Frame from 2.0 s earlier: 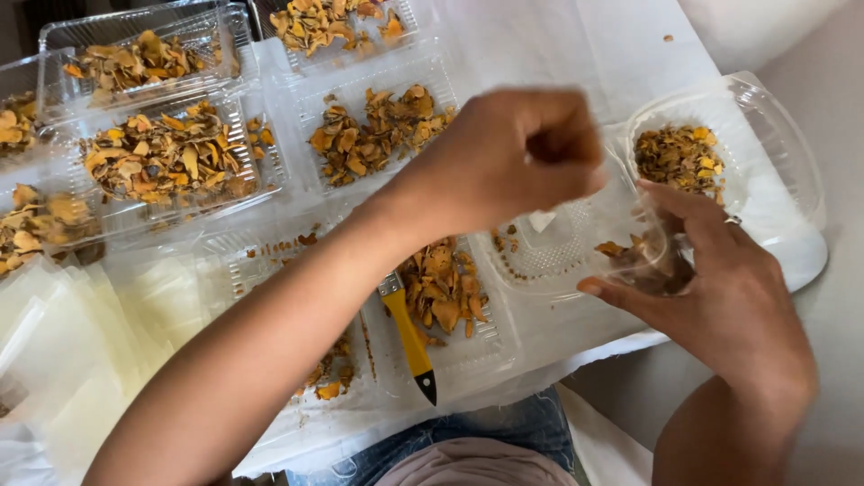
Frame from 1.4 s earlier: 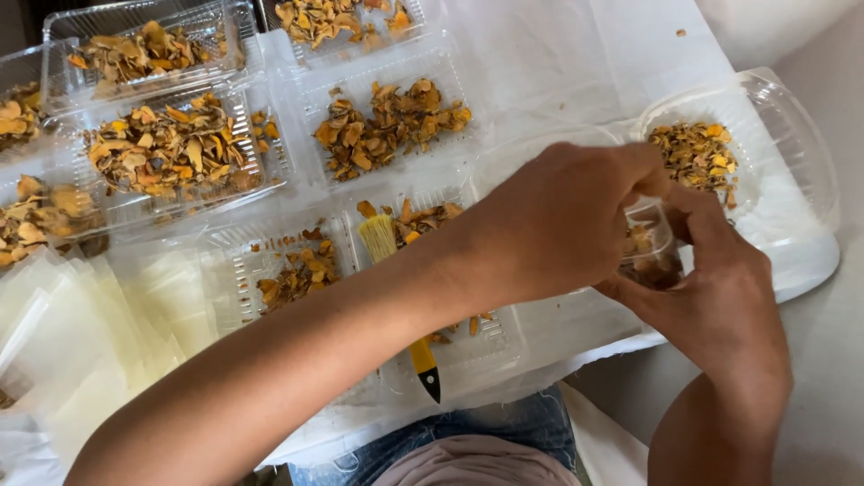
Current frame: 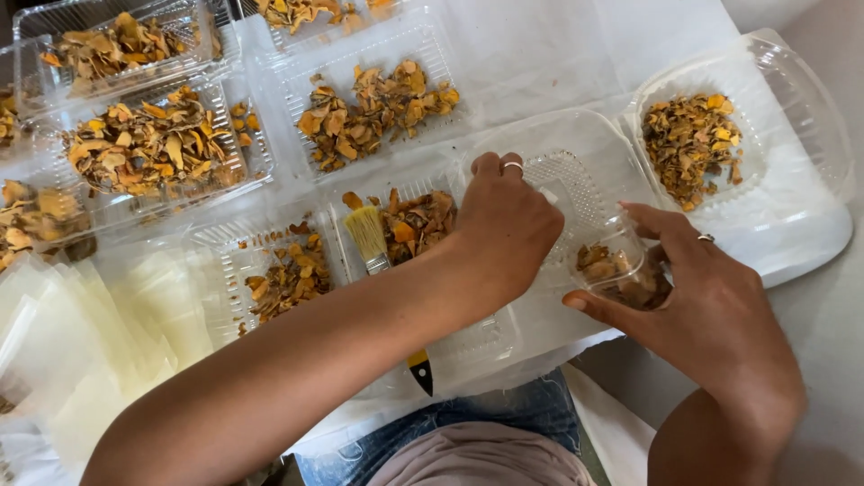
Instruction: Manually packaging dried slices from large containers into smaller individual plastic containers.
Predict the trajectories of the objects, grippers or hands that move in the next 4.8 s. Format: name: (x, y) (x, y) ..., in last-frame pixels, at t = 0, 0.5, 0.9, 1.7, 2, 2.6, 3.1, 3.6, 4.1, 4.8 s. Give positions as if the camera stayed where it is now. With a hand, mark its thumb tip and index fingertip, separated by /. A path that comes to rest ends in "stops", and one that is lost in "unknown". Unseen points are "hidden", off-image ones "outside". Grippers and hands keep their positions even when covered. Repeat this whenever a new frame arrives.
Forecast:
small clear zip bag: (622, 270) (622, 273) (624, 276) (664, 289) (662, 307) (614, 373) (599, 351) (582, 346) (589, 367) (588, 407)
left hand: (502, 256)/(514, 241) (502, 246)/(519, 241) (498, 227)/(521, 218) (640, 278)/(677, 255) (672, 455)/(634, 285) (581, 369)/(575, 389) (563, 388)/(590, 363) (546, 366)/(547, 396) (609, 343)/(580, 329) (604, 370)/(583, 360)
right hand: (577, 306)/(627, 209) (577, 311)/(625, 214) (583, 316)/(621, 216) (603, 324)/(685, 232) (584, 315)/(721, 266) (658, 365)/(625, 288) (655, 315)/(609, 306) (641, 313)/(604, 249) (637, 313)/(634, 288) (632, 353)/(622, 330)

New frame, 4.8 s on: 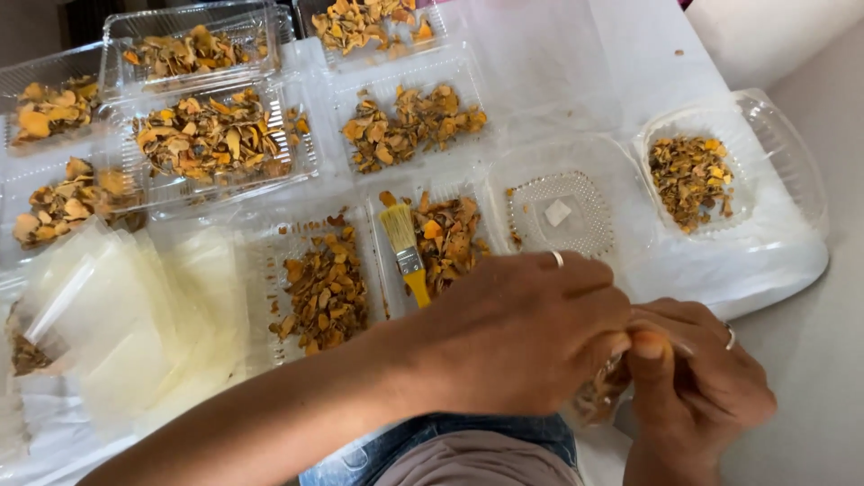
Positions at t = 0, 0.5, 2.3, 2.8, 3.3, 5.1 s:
small clear zip bag: (605, 378) (607, 373) outside hidden hidden outside
left hand: (623, 336)/(603, 331) (541, 325)/(570, 326) outside outside (228, 347)/(219, 321) (121, 358)/(119, 363)

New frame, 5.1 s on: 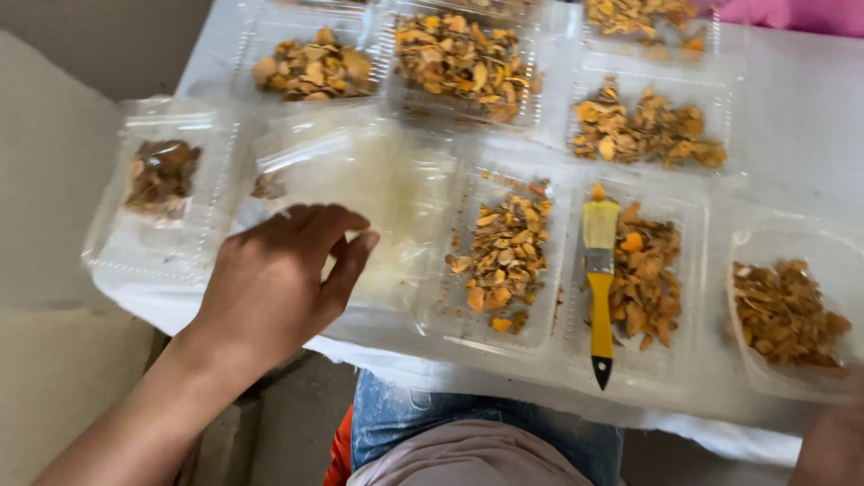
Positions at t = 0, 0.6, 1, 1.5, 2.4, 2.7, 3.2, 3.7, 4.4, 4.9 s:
small clear zip bag: hidden hidden (330, 159) (511, 144) (847, 362) outside outside outside outside outside
bunch of dried orange slices: (787, 313) (787, 313) (787, 313) (787, 313) hidden hidden hidden hidden (669, 313) (731, 341)
left hand: (361, 232)/(355, 235) (315, 152)/(318, 129) (280, 108)/(285, 87) (429, 109)/(453, 92) (841, 347)/outside outside outside outside (712, 303)/(741, 320) outside

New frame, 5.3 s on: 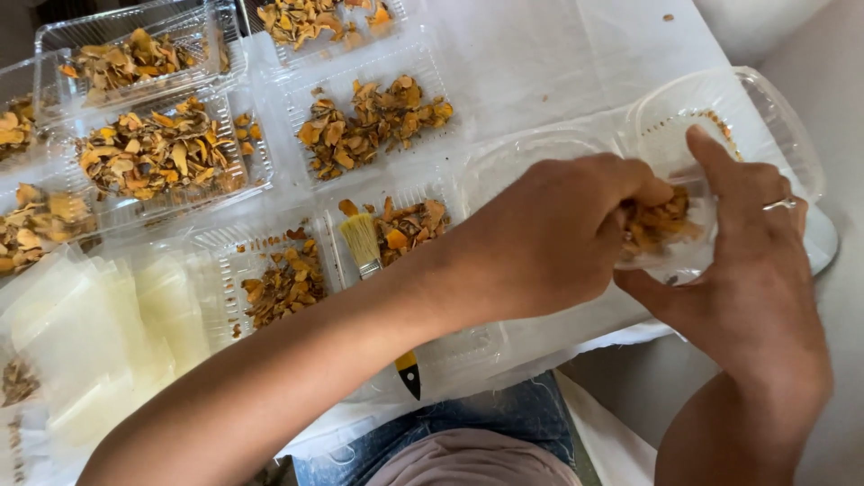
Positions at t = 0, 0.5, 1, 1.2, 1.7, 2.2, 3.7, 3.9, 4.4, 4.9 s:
small clear zip bag: (671, 227) (700, 236) (726, 241) (698, 250) (650, 235) (661, 233) (660, 234) (657, 242) (657, 263) (647, 269)
bunch of dried orange slices: (655, 220) (700, 243) (733, 246) (706, 253) (631, 236) (653, 231) (645, 228) (651, 242) (650, 256) (639, 261)
left hand: (619, 215)/(660, 208) (619, 178)/(675, 140) (559, 265)/(592, 251) (546, 257)/(576, 245) (603, 230)/(654, 194) (603, 177)/(649, 174) (615, 214)/(671, 186) (612, 198)/(657, 193) (556, 254)/(592, 233) (546, 246)/(555, 205)
right hand: (617, 278)/(700, 136) (638, 275)/(744, 136) (656, 279)/(777, 148) (648, 300)/(739, 157) (610, 279)/(687, 152) (612, 275)/(709, 143) (603, 278)/(697, 146) (614, 291)/(699, 153) (633, 310)/(658, 195) (620, 311)/(662, 202)

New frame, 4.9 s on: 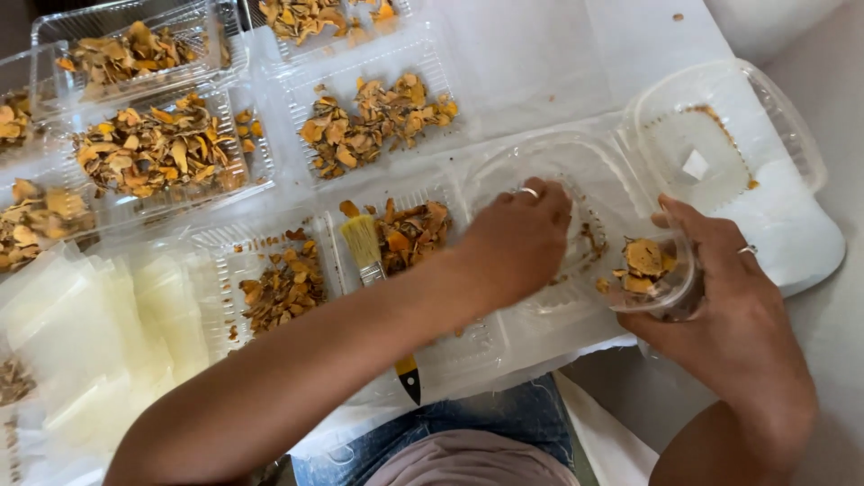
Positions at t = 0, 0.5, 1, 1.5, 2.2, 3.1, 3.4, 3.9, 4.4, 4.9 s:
small clear zip bag: (652, 274) (649, 277) (667, 273) (660, 240) (646, 236) (644, 250) (654, 241) (651, 262) (641, 176) (620, 193)
bunch of dried orange slices: (645, 267) (643, 268) (659, 259) (649, 246) (634, 226) (631, 232) (640, 224) (639, 259) (656, 197) (625, 210)
left hand: (549, 248)/(559, 207) (509, 268)/(564, 239) (524, 270)/(548, 280) (622, 214)/(623, 221) (579, 232)/(599, 224) (658, 315)/(644, 310) (646, 307)/(635, 293) (665, 354)/(666, 293) (607, 187)/(612, 164) (601, 220)/(601, 242)
right hand: (623, 316)/(669, 207) (614, 313)/(676, 204) (632, 313)/(706, 180) (610, 282)/(691, 152) (595, 277)/(711, 145) (606, 267)/(694, 157) (598, 278)/(725, 162) (613, 254)/(698, 175) (676, 274)/(772, 201) (691, 263)/(758, 237)

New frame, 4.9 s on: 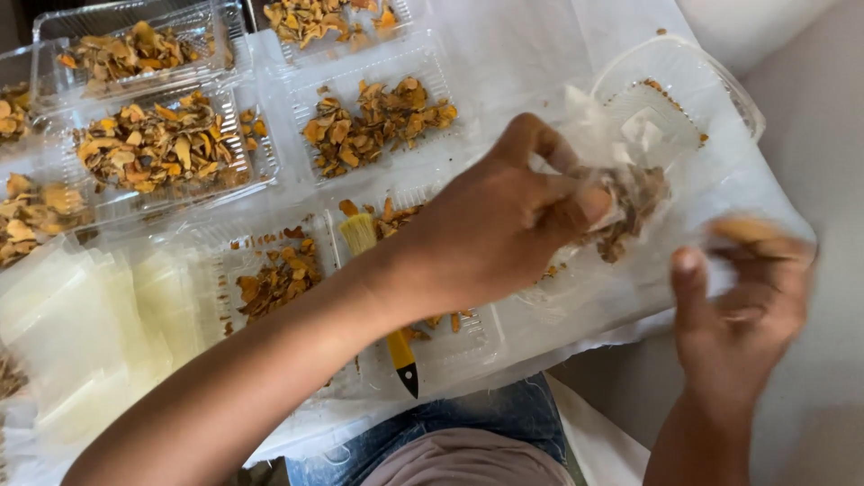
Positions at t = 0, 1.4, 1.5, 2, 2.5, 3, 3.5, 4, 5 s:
small clear zip bag: (621, 189) (622, 291) (621, 292) (629, 295) (624, 303) (624, 302) (624, 305) (654, 204) (617, 285)
bunch of dried orange slices: (626, 205) (618, 296) (618, 297) (624, 302) (619, 309) (616, 307) (618, 309) (654, 202) (615, 294)
left hand: (606, 213)/(602, 237) (513, 215)/(540, 200) (536, 221)/(543, 202) (548, 274)/(576, 264) (534, 277)/(569, 272) (537, 269)/(560, 255) (535, 274)/(549, 282) (543, 211)/(550, 218) (516, 241)/(530, 230)
right hand: (684, 259)/(745, 234) (593, 333)/(626, 226) (592, 334)/(624, 226) (599, 337)/(632, 225) (607, 349)/(624, 233) (602, 345)/(627, 232) (591, 364)/(624, 228) (630, 249)/(656, 119) (604, 319)/(600, 223)

